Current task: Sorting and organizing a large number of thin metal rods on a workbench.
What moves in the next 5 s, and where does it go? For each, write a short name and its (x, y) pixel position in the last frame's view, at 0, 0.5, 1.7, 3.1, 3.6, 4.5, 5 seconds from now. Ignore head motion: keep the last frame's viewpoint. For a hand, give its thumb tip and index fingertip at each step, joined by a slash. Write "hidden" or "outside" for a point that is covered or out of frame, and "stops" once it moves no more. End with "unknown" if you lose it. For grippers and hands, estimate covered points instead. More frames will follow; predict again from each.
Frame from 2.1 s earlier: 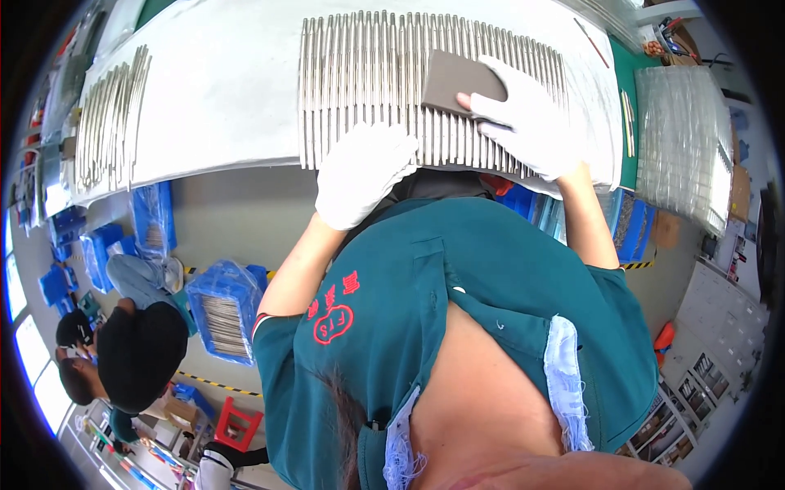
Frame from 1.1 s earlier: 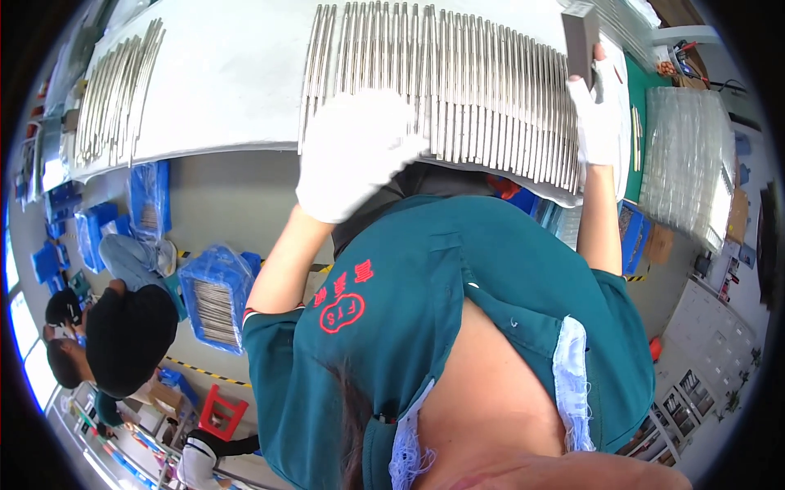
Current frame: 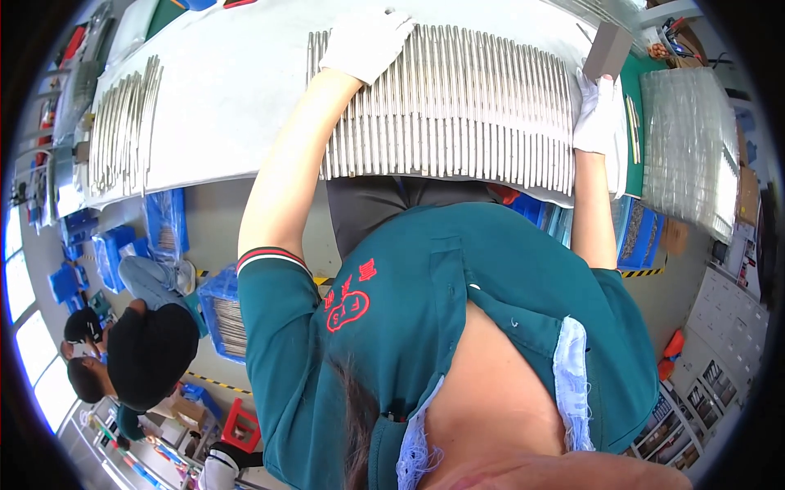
long row of metal rods: (451, 103) (452, 102) (496, 111) stops
bunch of metal rods: (346, 104) (348, 102) (327, 114) (343, 114) (294, 115) (286, 93) (286, 126)
left hand: (406, 27)/(400, 16) (406, 30)/(406, 15) (344, 38)/(333, 20) (382, 42)/(374, 19) (342, 33)/(324, 11) (399, 54)/(397, 19) (376, 48)/(364, 10)

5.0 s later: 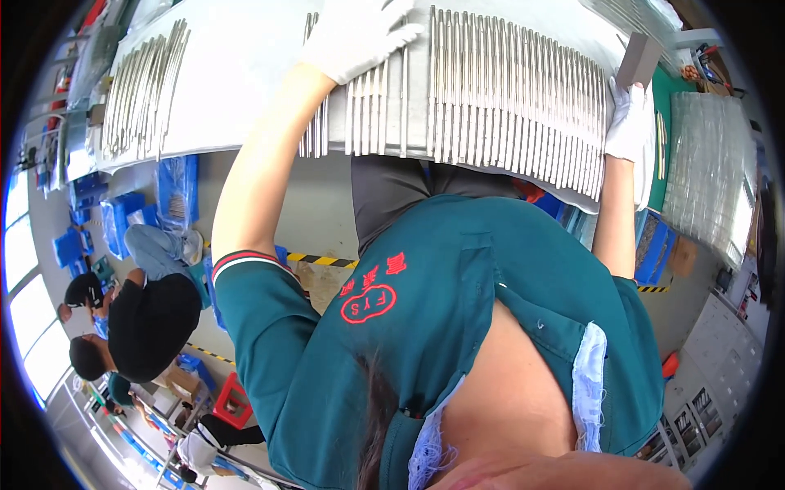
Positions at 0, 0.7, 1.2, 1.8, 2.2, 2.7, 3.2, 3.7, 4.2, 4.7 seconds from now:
gray sanding block: (638, 60) (638, 61) (640, 61) (638, 60) (637, 60) (636, 60) (516, 50) (459, 86) (423, 99) (444, 97)
bunch of metal rods: (316, 98) (335, 78) stops
bunch of metal rods: hidden (445, 94) (431, 93) (425, 92) (436, 93) stops
left hand: (418, 30)/outside (504, 51)/(500, 20) (492, 46)/(491, 13) (488, 41)/(482, 8) (505, 47)/(499, 15) (501, 17)/outside (421, 171)/(420, 190) (419, 166)/(423, 143) (432, 165)/(433, 144) (434, 170)/(437, 142)
right hand: (637, 81)/(637, 70) (634, 82)/(635, 70) (637, 81)/(637, 69) (635, 81)/(637, 69) (635, 80)/(636, 68) (635, 79)/(636, 69) (531, 101)/(540, 48) (488, 131)/(463, 98) (468, 137)/(431, 114) (480, 140)/(449, 112)

